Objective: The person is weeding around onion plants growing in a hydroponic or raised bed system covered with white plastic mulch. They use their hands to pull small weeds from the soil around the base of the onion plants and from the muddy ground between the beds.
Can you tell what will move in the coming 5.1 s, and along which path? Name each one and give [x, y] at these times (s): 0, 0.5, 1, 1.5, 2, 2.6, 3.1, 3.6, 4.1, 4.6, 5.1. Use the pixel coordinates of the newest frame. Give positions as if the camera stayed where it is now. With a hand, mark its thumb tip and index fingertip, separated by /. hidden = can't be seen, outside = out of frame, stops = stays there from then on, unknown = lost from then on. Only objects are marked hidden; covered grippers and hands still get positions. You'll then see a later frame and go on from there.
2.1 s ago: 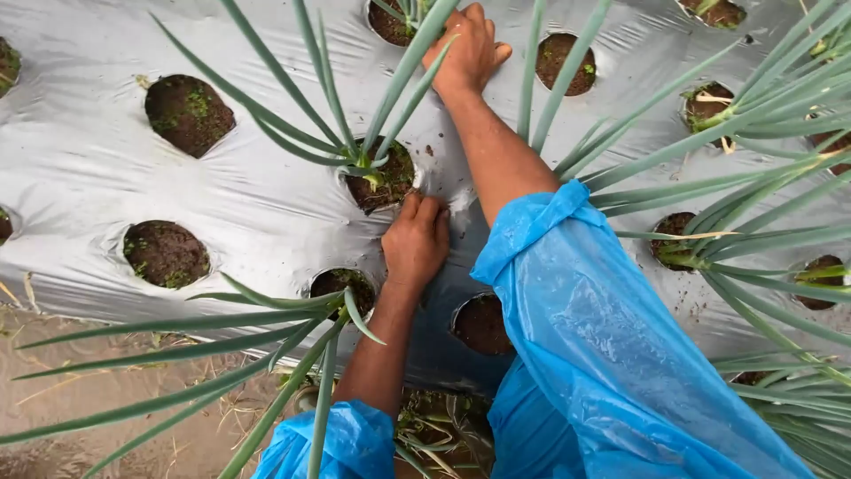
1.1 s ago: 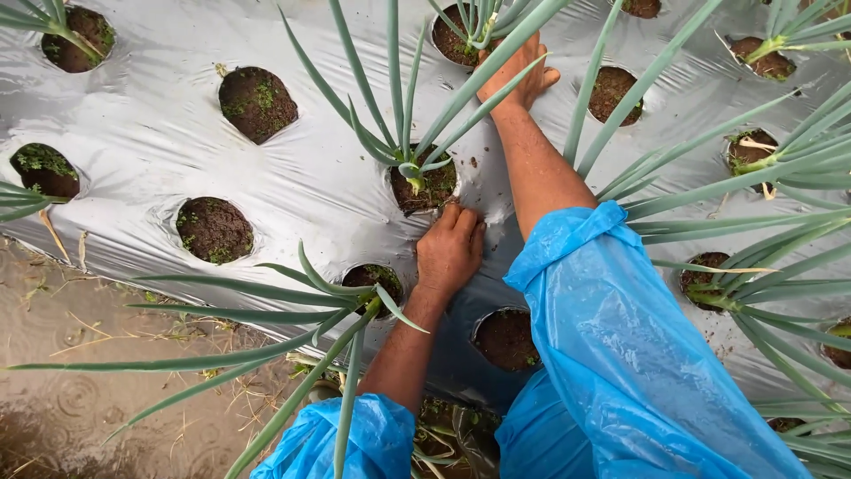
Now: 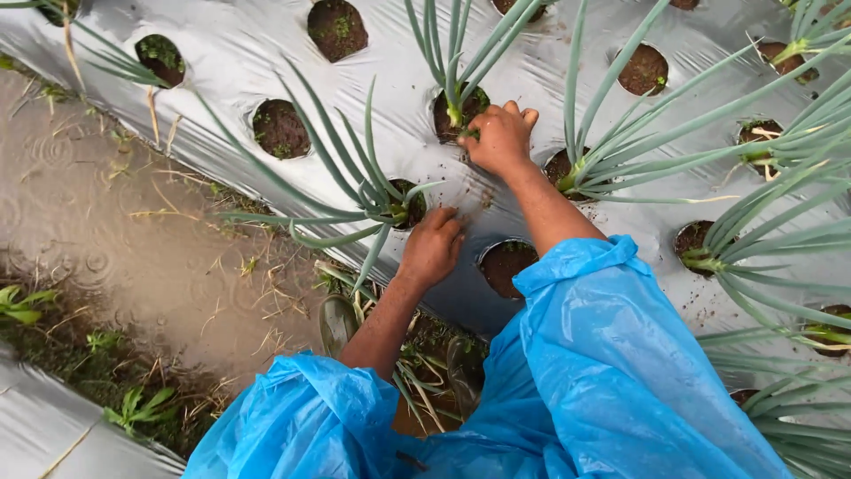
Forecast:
small handful of green weeds: [468, 134] [450, 206] [369, 307] [239, 345] [162, 394] hidden hidden hidden hidden hidden hidden
left hand: [462, 236]/[460, 228] [438, 286]/[434, 274] [345, 364]/[343, 345] [289, 425]/[286, 401] [249, 411]/[250, 405] outside [136, 477]/[134, 462] outside outside outside outside
right hand: [468, 137]/[472, 130] [443, 211]/[448, 209] [374, 327]/[382, 313] [259, 367]/[271, 352] [187, 398]/[190, 395] [83, 472]/[87, 456] [207, 376]/[204, 367] [266, 374]/[268, 368] outside outside outside

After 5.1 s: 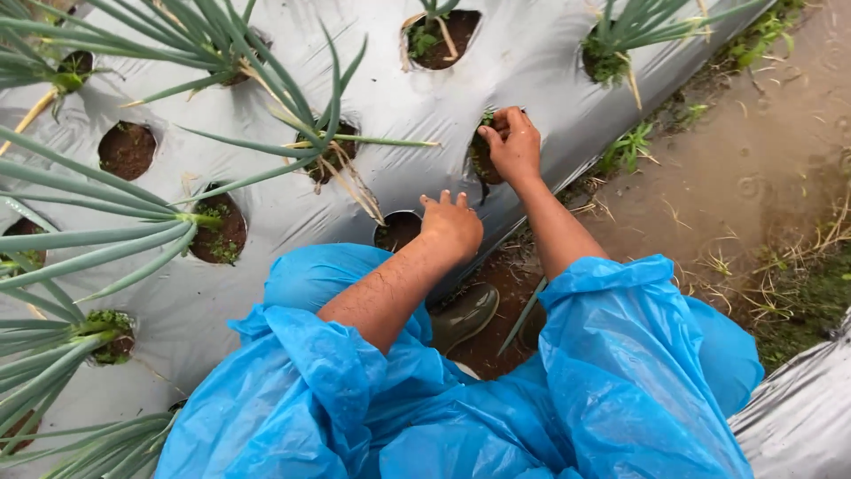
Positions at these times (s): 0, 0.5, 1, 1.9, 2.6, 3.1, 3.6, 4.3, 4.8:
small leafy weed sprig: [487, 118] [530, 101] hidden hidden hidden hidden hidden hidden hidden
left hand: [463, 238]/[464, 218] [472, 236]/[470, 203] [523, 232]/[500, 224] [433, 435]/[444, 453] [504, 417]/[518, 427] [507, 390]/[517, 399] [432, 437]/[432, 444] [269, 363]/[265, 350] [392, 274]/[351, 262]
right hand: [483, 126]/[496, 119] [539, 105]/[540, 102] [492, 149]/[495, 135] [443, 24]/[444, 24] [450, 18]/[455, 21] [452, 7]/[461, 10] [452, 7]/[452, 6] [496, 208]/[468, 208] [469, 185]/[464, 186]

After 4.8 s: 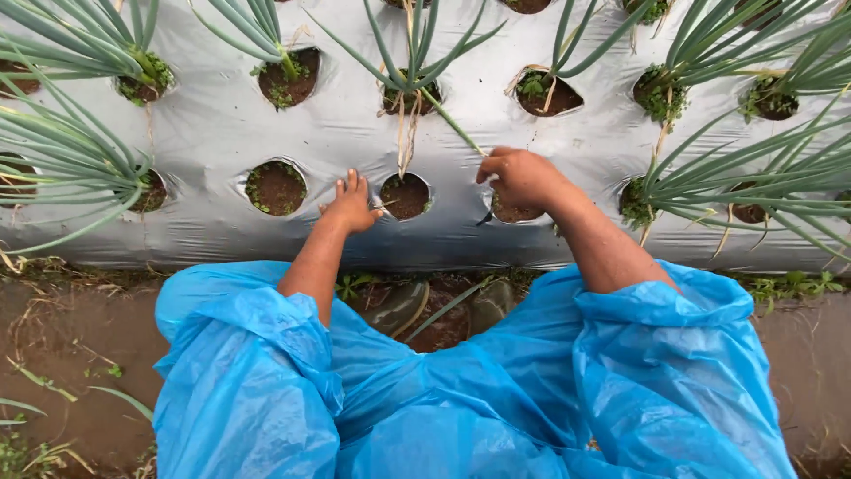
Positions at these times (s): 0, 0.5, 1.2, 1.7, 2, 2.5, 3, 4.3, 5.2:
green onion leaf with a broken tip: [455, 126] [446, 118] hidden hidden hidden hidden hidden [475, 158] [453, 164]
left hand: [383, 214]/[362, 182] [375, 222]/[361, 187] [401, 143]/[395, 113] [407, 138]/[405, 106] [409, 133]/[400, 110] [380, 106]/[380, 108] [391, 101]/[388, 92] [390, 91]/[389, 93] [397, 99]/[397, 102]
right hand: [491, 184]/[486, 182] [467, 145]/[469, 140] [414, 101]/[423, 104] [419, 104]/[424, 111] [428, 106]/[427, 111] [424, 98]/[427, 94] [430, 96]/[432, 97] [440, 102]/[442, 96] [431, 106]/[435, 99]

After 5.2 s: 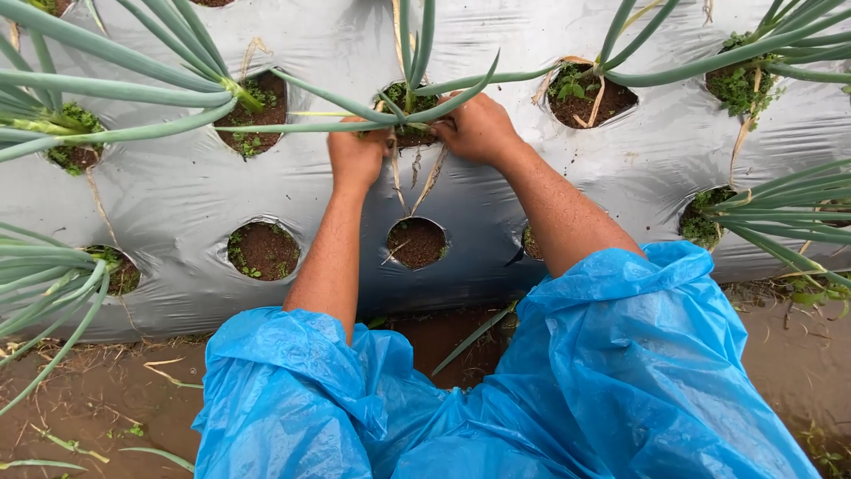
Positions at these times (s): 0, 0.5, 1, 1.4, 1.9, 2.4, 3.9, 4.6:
green onion leaf with a broken tip: [468, 189] [450, 200] [449, 198] [494, 201] [484, 203] [474, 204] hidden hidden
withered tan onion leaf strands: [415, 182] [415, 182] [415, 182] [425, 179] [427, 187] [428, 187] [373, 300] [380, 290]
left hand: [389, 123]/[391, 128] [393, 121]/[395, 118] [333, 122]/[336, 122] [367, 137]/[363, 125] [397, 124]/[393, 117] [370, 124]/[367, 132] [263, 282]/[244, 268] [256, 271]/[252, 268]
right hand: [435, 130]/[439, 120] [396, 134]/[382, 104] [401, 128]/[397, 113] [439, 129]/[439, 126] [419, 127]/[414, 114] [427, 127]/[428, 125] [337, 292]/[323, 276] [281, 253]/[285, 253]

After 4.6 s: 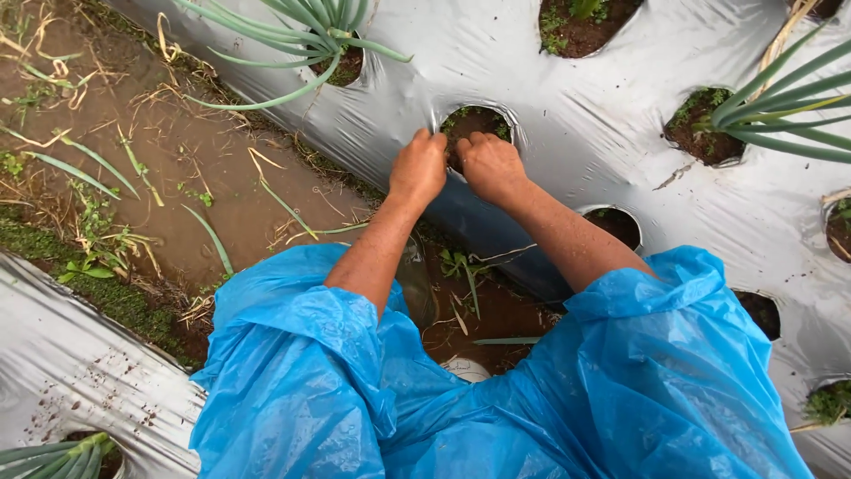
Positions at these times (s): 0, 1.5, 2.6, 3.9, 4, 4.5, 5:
left hand: [442, 154]/[441, 149] [543, 71]/[525, 29] [692, 112]/[687, 111] [694, 138]/[709, 121] [694, 137]/[708, 121] [690, 141]/[705, 123] [701, 140]/[703, 123]
right hand: [468, 155]/[470, 157] [598, 152]/[597, 142] [790, 138]/[801, 116] [755, 126]/[755, 125] [751, 133]/[746, 124] [735, 127]/[723, 129] [736, 139]/[734, 131]

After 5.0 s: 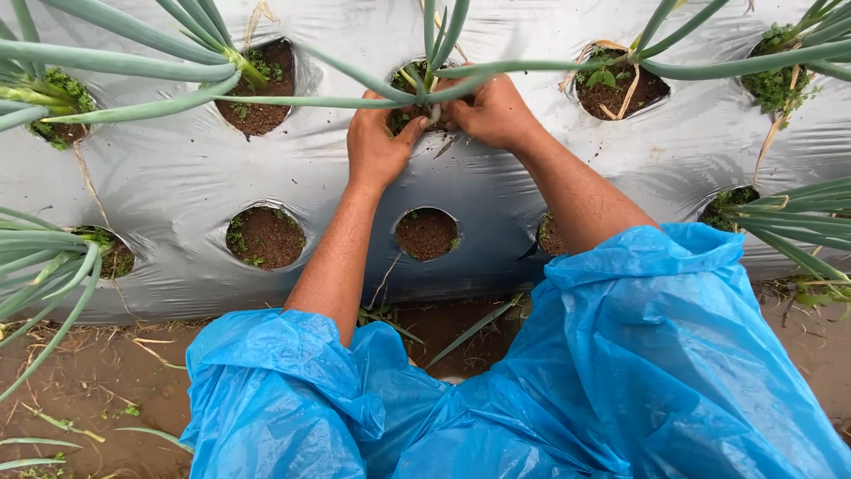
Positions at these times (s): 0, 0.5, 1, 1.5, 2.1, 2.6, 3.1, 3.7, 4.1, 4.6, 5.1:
long dry yellowish onion leaf: [439, 29] [439, 29] [439, 29] [439, 29] [439, 29] [439, 29] [439, 29] [439, 29] [401, 169] [460, 346] hidden
left hand: [423, 119]/[413, 104] [420, 107]/[419, 99] [416, 103]/[416, 99] [419, 105]/[419, 101] [380, 94]/[384, 79] [407, 79]/[413, 76] [398, 119]/[401, 88] [411, 128]/[408, 121] [392, 217]/[395, 222] [447, 354]/[441, 338] [447, 326]/[438, 313]
right hand: [443, 101]/[435, 98] [435, 92]/[421, 91] [456, 88]/[455, 86] [458, 96]/[450, 90] [474, 76]/[472, 79] [456, 87]/[461, 80] [489, 89]/[472, 95] [484, 99]/[474, 105] [469, 143]/[485, 142] [484, 249]/[482, 229] [522, 267]/[511, 254]

